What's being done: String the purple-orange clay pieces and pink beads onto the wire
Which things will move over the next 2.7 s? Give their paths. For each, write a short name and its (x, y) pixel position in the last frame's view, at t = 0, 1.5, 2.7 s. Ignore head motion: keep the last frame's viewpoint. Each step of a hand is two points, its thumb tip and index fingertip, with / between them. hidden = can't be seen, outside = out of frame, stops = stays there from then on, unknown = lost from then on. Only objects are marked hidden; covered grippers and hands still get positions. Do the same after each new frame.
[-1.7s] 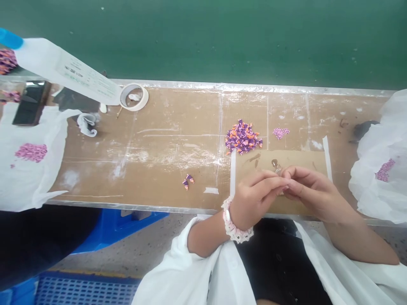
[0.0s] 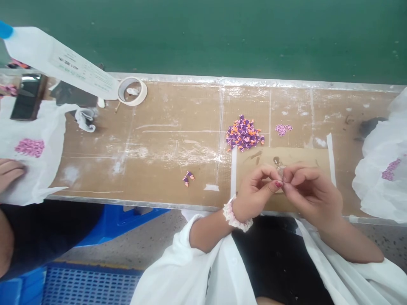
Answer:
purple-orange clay piece: (279, 184) hidden (270, 189)
purple-orange clay piece: (190, 175) (198, 168) (257, 186)
left hand: (282, 182)/(278, 186) (199, 171)/(197, 173) (278, 196)/(269, 189)
right hand: (284, 186)/(294, 190) (291, 176)/(289, 179) (276, 190)/(285, 190)

